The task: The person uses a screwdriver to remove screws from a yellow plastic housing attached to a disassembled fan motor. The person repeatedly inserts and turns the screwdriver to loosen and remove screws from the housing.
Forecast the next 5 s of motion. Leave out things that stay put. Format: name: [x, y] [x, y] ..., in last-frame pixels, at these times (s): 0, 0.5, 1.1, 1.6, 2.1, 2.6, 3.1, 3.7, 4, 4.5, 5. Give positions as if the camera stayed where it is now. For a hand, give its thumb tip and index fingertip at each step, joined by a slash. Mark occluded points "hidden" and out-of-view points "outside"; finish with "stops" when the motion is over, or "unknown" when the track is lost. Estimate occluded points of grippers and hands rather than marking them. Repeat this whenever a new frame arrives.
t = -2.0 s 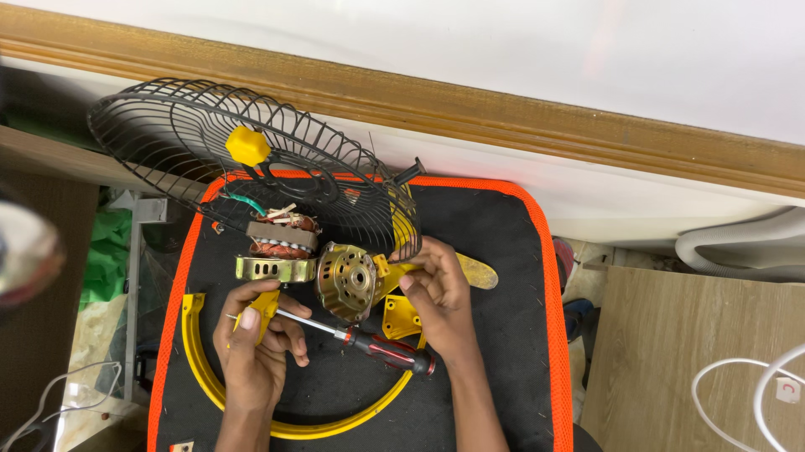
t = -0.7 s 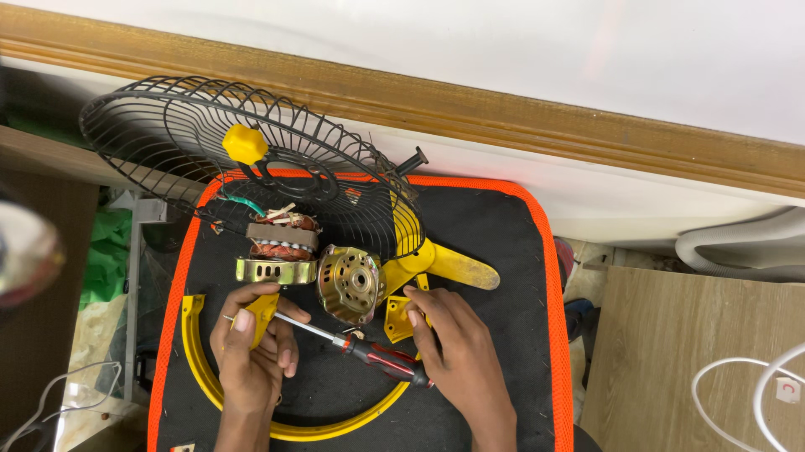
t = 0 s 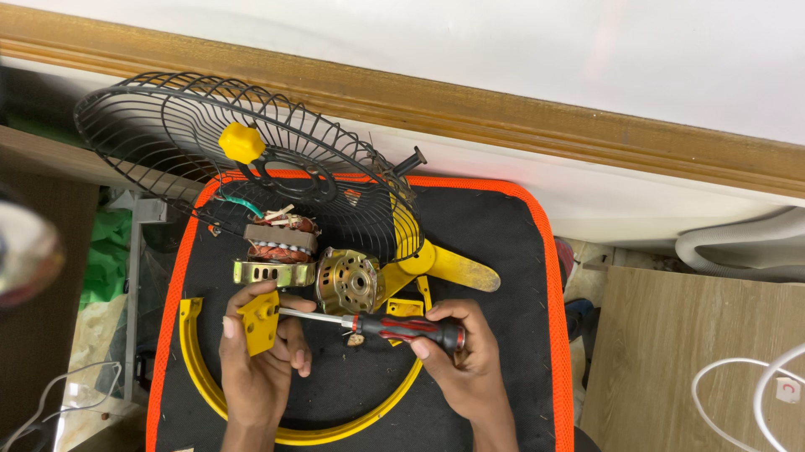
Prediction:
small yellow plastic housing with screws: [259, 323] [277, 319] stops
red and black screwdriver: [381, 326] [393, 316] stops
left hand: [225, 314]/[269, 285] [247, 315]/[292, 286] [253, 312]/[296, 288] [269, 315]/[306, 289] [259, 316]/[299, 289] [270, 316]/[305, 289] [263, 317]/[301, 289] [267, 318]/[305, 291] [271, 318]/[310, 292] [268, 318]/[306, 290] [267, 315]/[303, 290]
right hand: [415, 340]/[428, 315] [435, 330]/[450, 304] [430, 318]/[443, 295] [441, 314]/[455, 291] [442, 312]/[444, 297] [450, 309]/[454, 289] [443, 315]/[448, 300] [446, 309]/[443, 295] [458, 307]/[450, 299] [451, 301]/[446, 293] [441, 310]/[443, 300]

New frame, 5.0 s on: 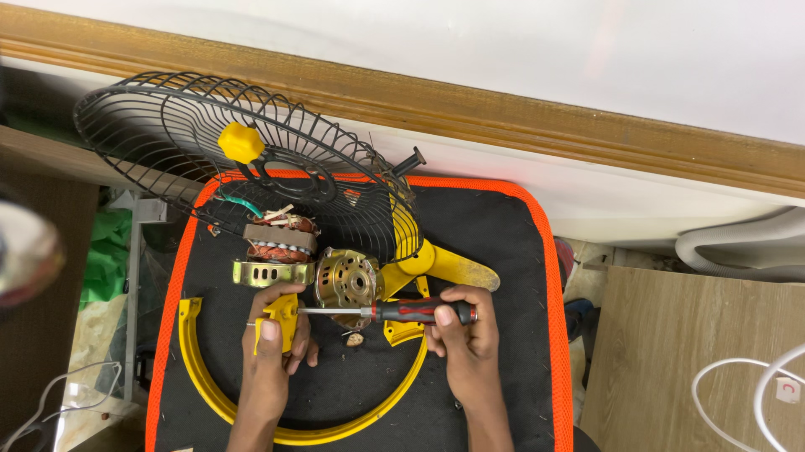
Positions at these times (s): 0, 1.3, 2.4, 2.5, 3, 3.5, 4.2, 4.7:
small yellow plastic housing with screws: [282, 320] [297, 342] [283, 323] [284, 317] [291, 305] [280, 304] [287, 303] [284, 309]
red and black screwdriver: [394, 311] [469, 338] [421, 350] [417, 347] [392, 339] [380, 345] [392, 354] [388, 348]
left hand: [266, 313]/[302, 288] [247, 318]/[329, 313] [242, 303]/[299, 308] [238, 301]/[298, 301] [243, 301]/[303, 277] [239, 297]/[290, 281] [242, 303]/[301, 283] [247, 315]/[288, 289]
right hand: [440, 308]/[442, 298] [551, 334]/[539, 335] [482, 349]/[487, 335] [482, 347]/[484, 332] [451, 352]/[459, 332] [432, 367]/[450, 346] [446, 382]/[464, 354] [449, 362]/[455, 338]

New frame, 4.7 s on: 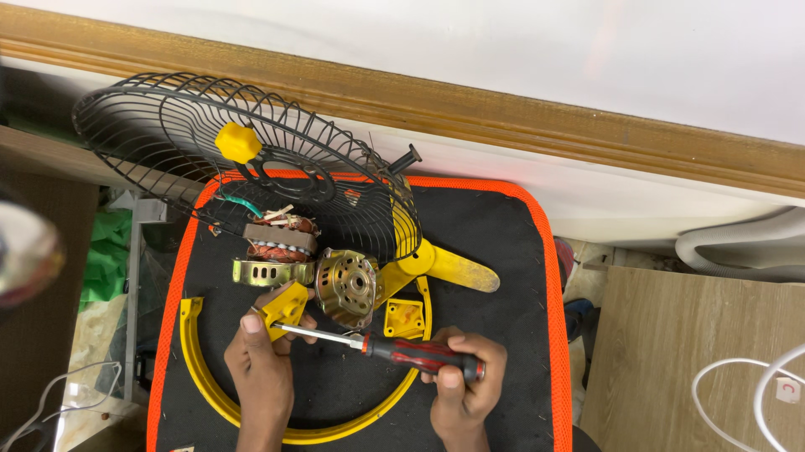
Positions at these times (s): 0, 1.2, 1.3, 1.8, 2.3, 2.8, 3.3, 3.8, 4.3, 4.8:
small yellow plastic housing with screws: [284, 309] [239, 302] [239, 302] [238, 296] [237, 304] [254, 301] [246, 308] [244, 299] [267, 309] [267, 303]
red and black screwdriver: [387, 348] [355, 344] [355, 343] [348, 336] [345, 340] [353, 346] [347, 361] [345, 347] [369, 338] [365, 339]
left hand: [247, 315]/[288, 289] [217, 326]/[239, 284] [218, 326]/[240, 282] [214, 318]/[243, 277] [210, 328]/[242, 284] [226, 323]/[253, 285] [217, 336]/[247, 295] [216, 324]/[246, 285] [246, 338]/[276, 301] [250, 329]/[280, 311]
right hand: [448, 362]/[455, 338] [400, 364]/[409, 336] [400, 352]/[406, 328] [382, 357]/[388, 322] [364, 363]/[369, 325] [379, 350]/[371, 335] [354, 386]/[357, 339] [352, 367]/[354, 321] [383, 350]/[391, 317] [374, 354]/[385, 326]

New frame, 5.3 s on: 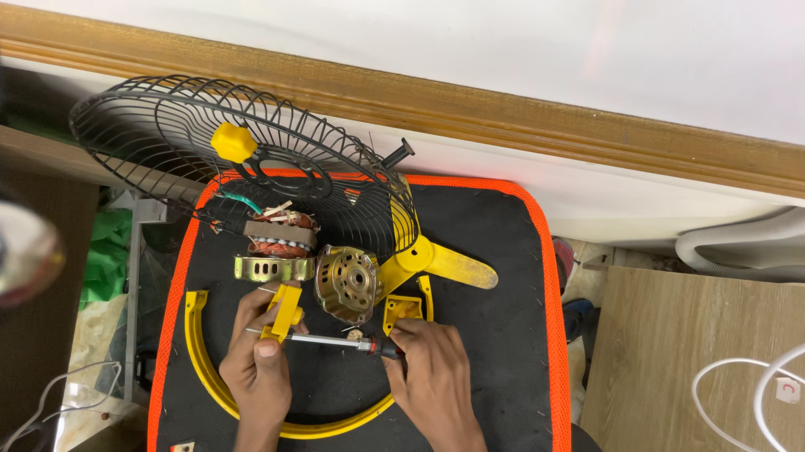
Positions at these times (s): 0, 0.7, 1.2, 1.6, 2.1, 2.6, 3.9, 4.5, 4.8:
small yellow plastic housing with screws: [286, 313] [296, 326] [297, 336] [292, 323] [300, 310] [330, 315] [330, 303] [310, 312] [302, 315]
red and black screwdriver: [381, 347] [384, 348] [380, 369] [356, 348] [339, 337] [440, 354] [372, 356] stops
left hand: [271, 337]/[288, 301] [293, 353]/[300, 317] [283, 355]/[302, 339] [291, 336]/[284, 315] [287, 334]/[300, 313] [329, 345]/[333, 315] [304, 310]/[317, 284] [284, 319]/[302, 302] [265, 314]/[282, 283]
right hand: [386, 350]/[398, 334] [390, 354]/[398, 334] [361, 379]/[392, 348] [361, 356]/[361, 333] [333, 342]/[344, 329] [345, 343]/[349, 339] [394, 425]/[394, 409] [338, 348]/[355, 317] [345, 353]/[364, 313]

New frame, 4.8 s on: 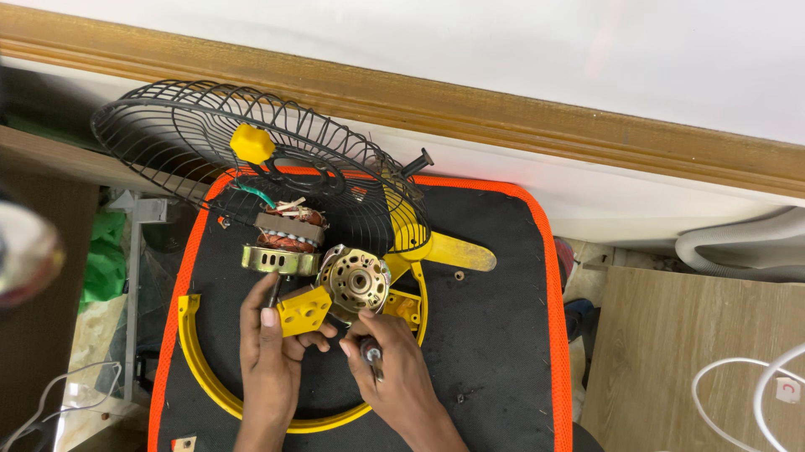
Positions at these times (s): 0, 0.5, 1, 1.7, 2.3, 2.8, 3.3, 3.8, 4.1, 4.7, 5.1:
small yellow plastic housing with screws: [303, 311] [293, 312] [298, 316] [319, 319] [311, 320] [305, 313] [320, 316] [318, 316] [313, 315] [279, 307] [266, 306]
red and black screwdriver: [372, 355] [415, 316] [378, 342] [363, 346] [372, 332] [363, 363] [364, 363] [365, 353] [359, 337] [339, 342] [338, 346]
left hand: [266, 309]/[282, 279] [276, 317]/[289, 283] [280, 317]/[299, 284] [306, 330]/[306, 300] [302, 333]/[306, 312] [287, 317]/[310, 303] [302, 322]/[326, 309] [291, 318]/[322, 305] [275, 315]/[319, 304] [247, 321]/[276, 298] [239, 328]/[267, 292]
right hand: [346, 349]/[366, 309] [387, 342]/[425, 295] [360, 354]/[380, 311] [361, 359]/[369, 321] [373, 356]/[382, 312] [365, 377]/[376, 338] [368, 372]/[375, 334] [373, 371]/[378, 334] [365, 358]/[370, 321] [361, 363]/[346, 333] [369, 372]/[345, 339]

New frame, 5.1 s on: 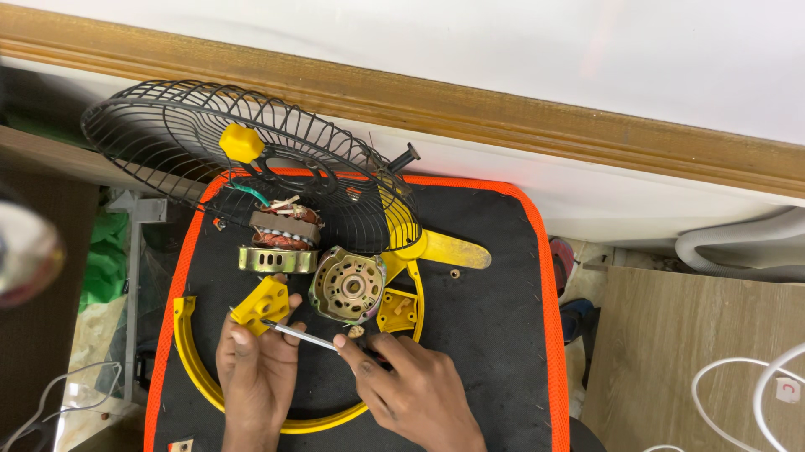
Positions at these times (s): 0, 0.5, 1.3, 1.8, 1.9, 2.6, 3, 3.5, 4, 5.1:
small yellow plastic housing with screws: [262, 306] [271, 302] [287, 306] [281, 307] [284, 307] [272, 304] [273, 303] [270, 302] [263, 301] [257, 306]
red and black screwdriver: [333, 347] [342, 349] [373, 367] [377, 356] [378, 355] [372, 348] [372, 341] [375, 338] [366, 339] [353, 343]
left hand: [234, 328]/[263, 292] [260, 321]/[271, 310] [289, 323]/[289, 316] [282, 325]/[281, 316] [284, 323]/[283, 313] [269, 318]/[272, 307] [270, 316]/[275, 309] [267, 316]/[273, 310] [257, 319]/[263, 308] [232, 313]/[250, 280]
right hand: [364, 373]/[340, 340] [368, 374]/[349, 340] [386, 388]/[380, 347] [397, 355]/[399, 345] [392, 368]/[402, 349] [413, 369]/[418, 350] [417, 351]/[418, 332] [426, 350]/[435, 323] [413, 367]/[418, 341] [404, 354]/[408, 332]

